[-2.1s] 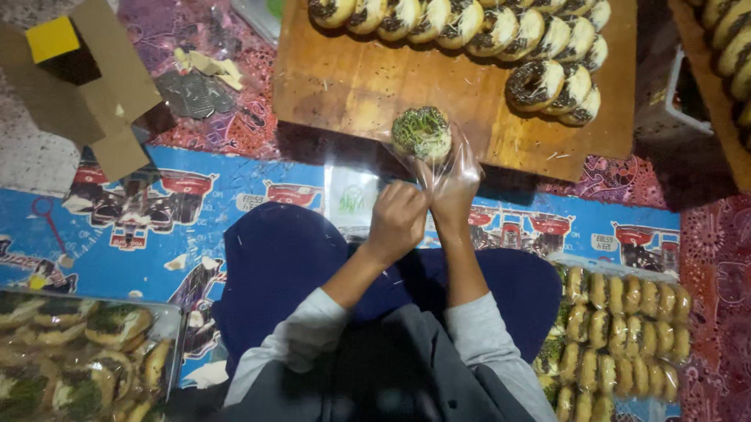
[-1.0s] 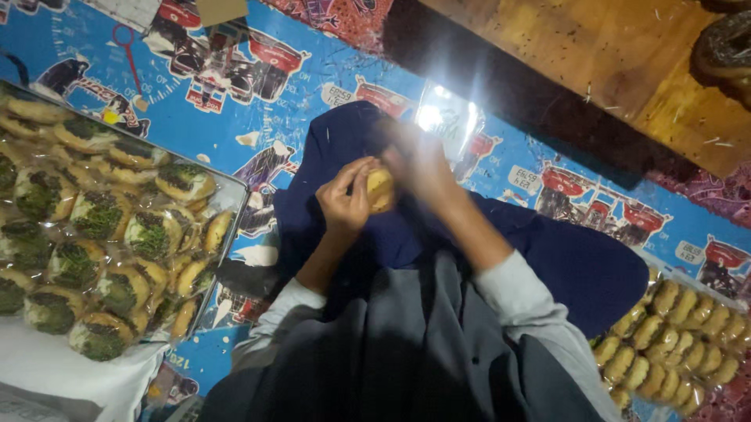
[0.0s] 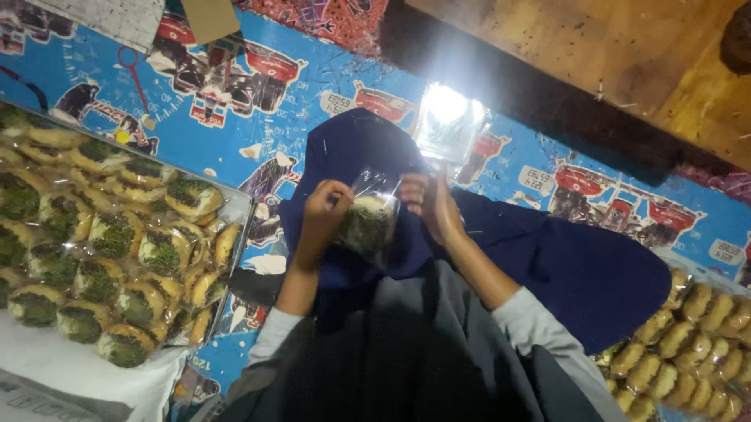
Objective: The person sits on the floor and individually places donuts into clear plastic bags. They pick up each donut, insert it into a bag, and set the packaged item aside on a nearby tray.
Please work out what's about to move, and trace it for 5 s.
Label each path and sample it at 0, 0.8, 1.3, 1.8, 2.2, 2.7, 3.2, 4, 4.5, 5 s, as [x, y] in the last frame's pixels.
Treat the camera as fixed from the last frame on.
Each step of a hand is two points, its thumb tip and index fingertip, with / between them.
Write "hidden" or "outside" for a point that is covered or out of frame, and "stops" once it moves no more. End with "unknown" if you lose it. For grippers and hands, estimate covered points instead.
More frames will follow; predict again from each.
chocolate and cream donut in a clear bag: [366, 223] [379, 160] [492, 137] [497, 157] stops
chocolate and cream donut: [739, 49] [739, 49] [739, 49] [739, 49] [739, 49] [739, 49] outside [617, 35] [487, 100] [345, 194]
clear plastic bag with green logo: hidden hidden hidden [477, 99] [517, 81] [645, 60] outside [694, 32] [512, 112] [336, 197]
left hand: [350, 190]/[350, 188] [344, 174]/[349, 187] [446, 111]/[444, 91] [466, 112]/[476, 101] [459, 80]/[463, 63] [570, 42]/[562, 31] outside [588, 120]/[539, 57] [478, 161]/[492, 135] [338, 162]/[342, 152]
right hand: [438, 167]/[400, 177] [409, 162]/[412, 173] [512, 125]/[503, 128] [476, 108]/[478, 106] [496, 106]/[500, 92] [542, 126]/[550, 95] [703, 59]/outside [557, 84]/[642, 41] [482, 125]/[505, 70] [363, 180]/[351, 162]

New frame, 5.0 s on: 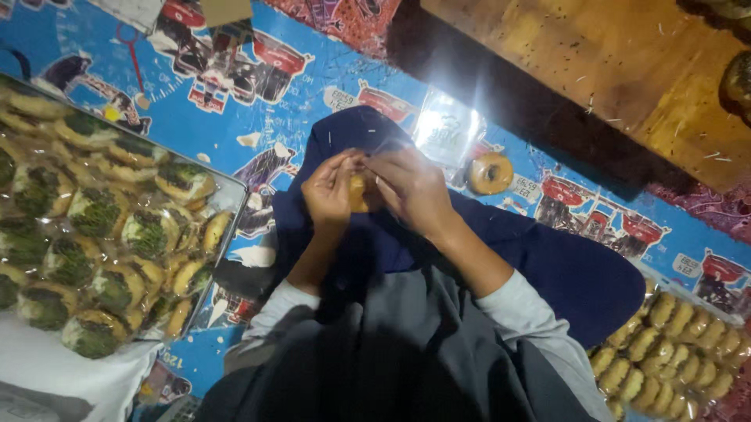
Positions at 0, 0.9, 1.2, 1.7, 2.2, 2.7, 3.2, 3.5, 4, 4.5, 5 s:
chocolate and cream donut: [364, 191] [375, 206] [380, 213] [276, 204] [276, 204] [266, 190] [379, 208] [377, 209] [374, 230] [387, 221] [379, 210]
clear plastic bag with green logo: [364, 188] [376, 205] [380, 213] [274, 204] [274, 204] [266, 190] [385, 206] [388, 208] [382, 222] [396, 219] [396, 210]
left hand: [348, 165]/[353, 156] [316, 185]/[294, 159] [304, 178]/[353, 199] [315, 157]/[348, 168] [260, 229]/[212, 228] [246, 191]/[246, 194] [341, 187]/[340, 194] [319, 187]/[326, 194] [340, 176]/[344, 179] [359, 192]/[367, 187] [354, 187]/[364, 186]
right hand: [378, 181]/[369, 162] [388, 178]/[382, 183] [388, 182]/[381, 185] [379, 193]/[365, 201] [414, 156]/[421, 132] [363, 190]/[359, 181] [349, 198]/[343, 173] [440, 128]/[443, 101] [382, 179]/[377, 169] [374, 179]/[370, 155] [366, 192]/[359, 167]

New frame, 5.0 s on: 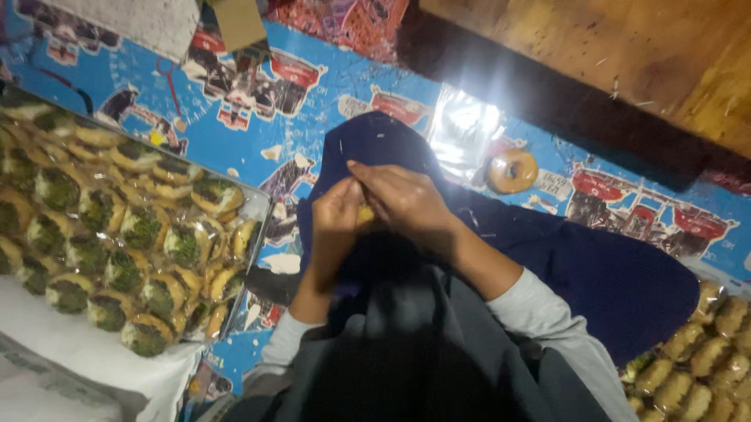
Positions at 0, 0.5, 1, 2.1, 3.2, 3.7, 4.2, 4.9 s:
chocolate and cream donut: [366, 212] [375, 199] [363, 181] [367, 212] [513, 167] [520, 167] stops
clear plastic bag with green logo: [366, 211] [375, 197] [364, 179] [367, 213] [514, 166] hidden hidden [519, 168]
clear plastic bag with green logo: hidden hidden hidden hidden hidden [464, 109] [576, 92] [591, 50]
left hand: [361, 190]/[373, 188] [355, 189]/[366, 180] [319, 178]/[330, 162] [323, 193]/[344, 192] [449, 112]/[462, 85] [468, 108]/[456, 69] [542, 125]/[551, 92] [570, 10]/[607, 16]
right hand: [369, 194]/[360, 170] [404, 190]/[401, 179] [457, 169]/[463, 144] [379, 181]/[378, 176] [528, 160]/[545, 158] [481, 106]/[481, 97] [549, 104]/[595, 55] outside

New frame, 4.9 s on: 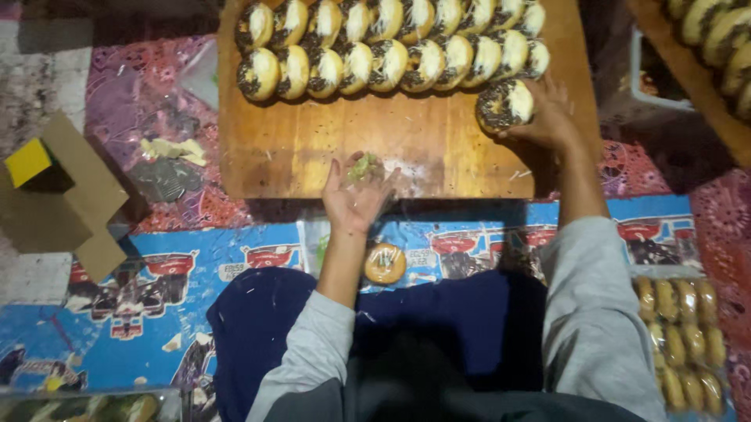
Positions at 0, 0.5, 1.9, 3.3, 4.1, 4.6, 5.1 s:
chocolate and cream donut: [385, 264] [385, 264] [385, 264] [385, 264] hidden hidden [379, 278]
chocolate and cream donut: [505, 107] [382, 189] [240, 368] [230, 313] [391, 271] [377, 267] [356, 283]
clear plastic bag with green logo: [385, 264] [385, 264] [385, 264] [385, 264] hidden hidden [379, 278]
clear plastic bag with green logo: [363, 176] [373, 178] [255, 350] [239, 307] [391, 270] [377, 267] [353, 282]
left hand: [333, 159]/[357, 155] [322, 166]/[346, 145] [226, 340]/[230, 332] [217, 343]/[220, 350] [347, 275]/[341, 273] [371, 268]/[369, 266] [343, 280]/[356, 269]
right hand: [507, 137]/[526, 72] [384, 221]/[407, 175] [242, 351]/[238, 342] [270, 299]/[280, 305] [407, 267]/[403, 266] [391, 241]/[387, 239] [428, 249]/[444, 235]

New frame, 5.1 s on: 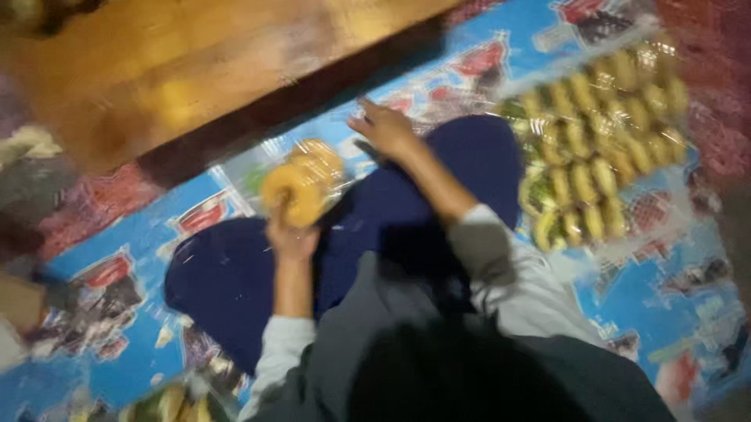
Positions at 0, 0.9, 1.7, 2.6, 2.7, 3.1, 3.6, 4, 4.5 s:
chocolate and cream donut in a clear bag: [322, 164] [383, 174] [691, 171] [629, 158] stops
chocolate and cream donut: [309, 178] [366, 181] [670, 177] [614, 168] stops
chocolate and cream donut: [291, 195] [340, 187] [653, 180] [598, 177] stops
clear plastic bag with green logo: [309, 178] [368, 182] [678, 177] [624, 169] [624, 169] [624, 169] [624, 169] hidden hidden
clear plastic bag with green logo: [291, 195] [340, 187] [654, 180] [604, 179] [604, 179] [604, 179] [604, 179] hidden hidden
left hand: [274, 199]/[285, 182] [319, 185]/[342, 169] [378, 164]/[376, 156] [264, 190]/[263, 188] [262, 191]/[262, 189] [217, 160]/[194, 146] [218, 138]/[201, 141] [214, 149]/[207, 134] [234, 163]/[228, 151]
right hand: [349, 121]/[361, 97] [438, 119]/[458, 83] [648, 180]/[706, 161] [647, 177]/[634, 181] [623, 178]/[632, 175] [551, 204]/[516, 200] [647, 204]/[612, 197] [613, 190]/[611, 180] [236, 145]/[231, 138]

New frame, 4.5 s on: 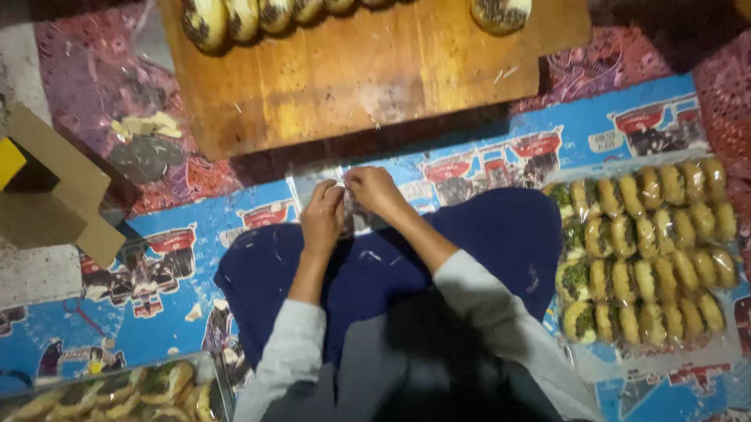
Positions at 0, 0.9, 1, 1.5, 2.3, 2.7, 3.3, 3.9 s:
chocolate and cream donut: [501, 9] [501, 9] [501, 9] [513, 11] [416, 91] [370, 138] [315, 272] [282, 264]
clear plastic bag with green logo: [340, 202] [425, 109] [423, 90] [393, 67] [415, 87] [380, 141] [311, 264] [272, 264]
left hand: [341, 196]/[342, 185] [406, 98]/[400, 84] [407, 82]/[397, 78] [354, 62]/[382, 51] [437, 135]/[382, 102] [392, 191]/[387, 182] [287, 249]/[289, 240] [249, 263]/[250, 250]
right hand: [347, 183]/[344, 176] [412, 143]/[407, 111] [445, 122]/[440, 105] [511, 36]/outside [410, 115]/[443, 68] [362, 167]/[383, 117] [307, 261]/[306, 255] [318, 230]/[317, 210]

